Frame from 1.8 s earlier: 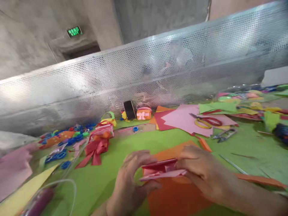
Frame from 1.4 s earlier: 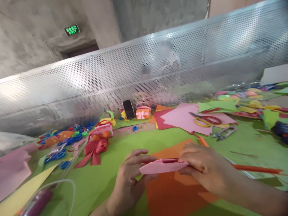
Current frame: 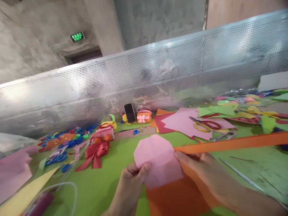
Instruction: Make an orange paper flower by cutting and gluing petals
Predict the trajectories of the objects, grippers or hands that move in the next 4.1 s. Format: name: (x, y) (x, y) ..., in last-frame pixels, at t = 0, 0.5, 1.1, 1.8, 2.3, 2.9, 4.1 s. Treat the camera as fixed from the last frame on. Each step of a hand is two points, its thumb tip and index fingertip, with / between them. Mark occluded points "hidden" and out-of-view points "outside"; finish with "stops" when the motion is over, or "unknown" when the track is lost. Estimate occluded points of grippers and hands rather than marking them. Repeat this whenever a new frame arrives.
pink folded paper bag: (158, 161) (160, 165) (164, 170) (161, 168) (159, 171) (159, 171) (161, 176)
long orange paper strip: (230, 145) (228, 150) (231, 156) (224, 139) (204, 125) (219, 141) (204, 189)
left hand: (152, 163)/(155, 162) (152, 163)/(155, 168) (157, 166)/(159, 169) (151, 161)/(153, 166) (152, 161)/(152, 172) (153, 161)/(155, 169) (155, 163)/(157, 173)
right hand: (174, 150)/(171, 157) (176, 153)/(178, 159) (174, 157)/(188, 170) (174, 159)/(169, 154) (175, 156)/(168, 148) (175, 161)/(177, 160) (173, 165)/(166, 159)

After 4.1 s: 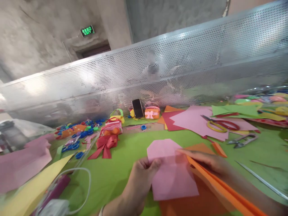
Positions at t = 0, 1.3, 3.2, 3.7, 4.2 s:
pink folded paper bag: (171, 170) (170, 170) (174, 170) (171, 192) (172, 200)
long orange paper strip: (225, 190) (150, 162) (139, 146) (151, 153) (153, 153)
left hand: (166, 157)/(167, 168) (161, 156)/(163, 156) (151, 147)/(159, 152) (171, 174)/(167, 163) (174, 171)/(170, 166)
right hand: (185, 161)/(176, 155) (182, 158)/(181, 149) unknown

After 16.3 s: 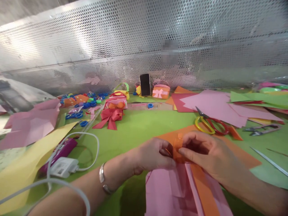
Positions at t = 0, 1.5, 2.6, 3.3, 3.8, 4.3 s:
pink folded paper bag: (182, 191) (174, 193) (170, 194) outside (178, 207) (180, 192)
long orange paper strip: (178, 149) (176, 165) (174, 164) (182, 166) (178, 161) (180, 156)
left hand: (176, 167)/(176, 161) (165, 168)/(181, 163) (176, 177)/(180, 163) (182, 177)/(183, 147) (177, 171)/(174, 139) (181, 150)/(180, 149)
right hand: (178, 147)/(182, 147) (181, 162)/(178, 168) (179, 165)/(181, 176) unknown

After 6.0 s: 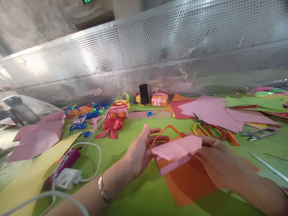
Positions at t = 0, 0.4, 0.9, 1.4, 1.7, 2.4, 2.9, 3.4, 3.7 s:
pink folded paper bag: (177, 154) (176, 152) (172, 142) (172, 146) (173, 148) (178, 152) (179, 155) (166, 166) (172, 175)
long orange paper strip: (169, 127) (170, 125) (170, 123) (169, 128) (169, 132) (172, 135) hidden hidden hidden
left hand: (147, 126)/(160, 132) (153, 133)/(154, 131) (163, 144)/(157, 124) (160, 143)/(156, 126) (159, 142)/(159, 132) (157, 139)/(162, 133) (166, 136)/(167, 137) (166, 145)/(163, 142) (171, 155)/(164, 159)
right hand: (184, 147)/(181, 140) (185, 145)/(184, 134) (183, 136)/(186, 137) (187, 136)/(179, 139) (186, 140)/(180, 145) (190, 141)/(177, 141) (186, 138)/(177, 136) (177, 143)/(177, 150) (182, 143)/(178, 150)

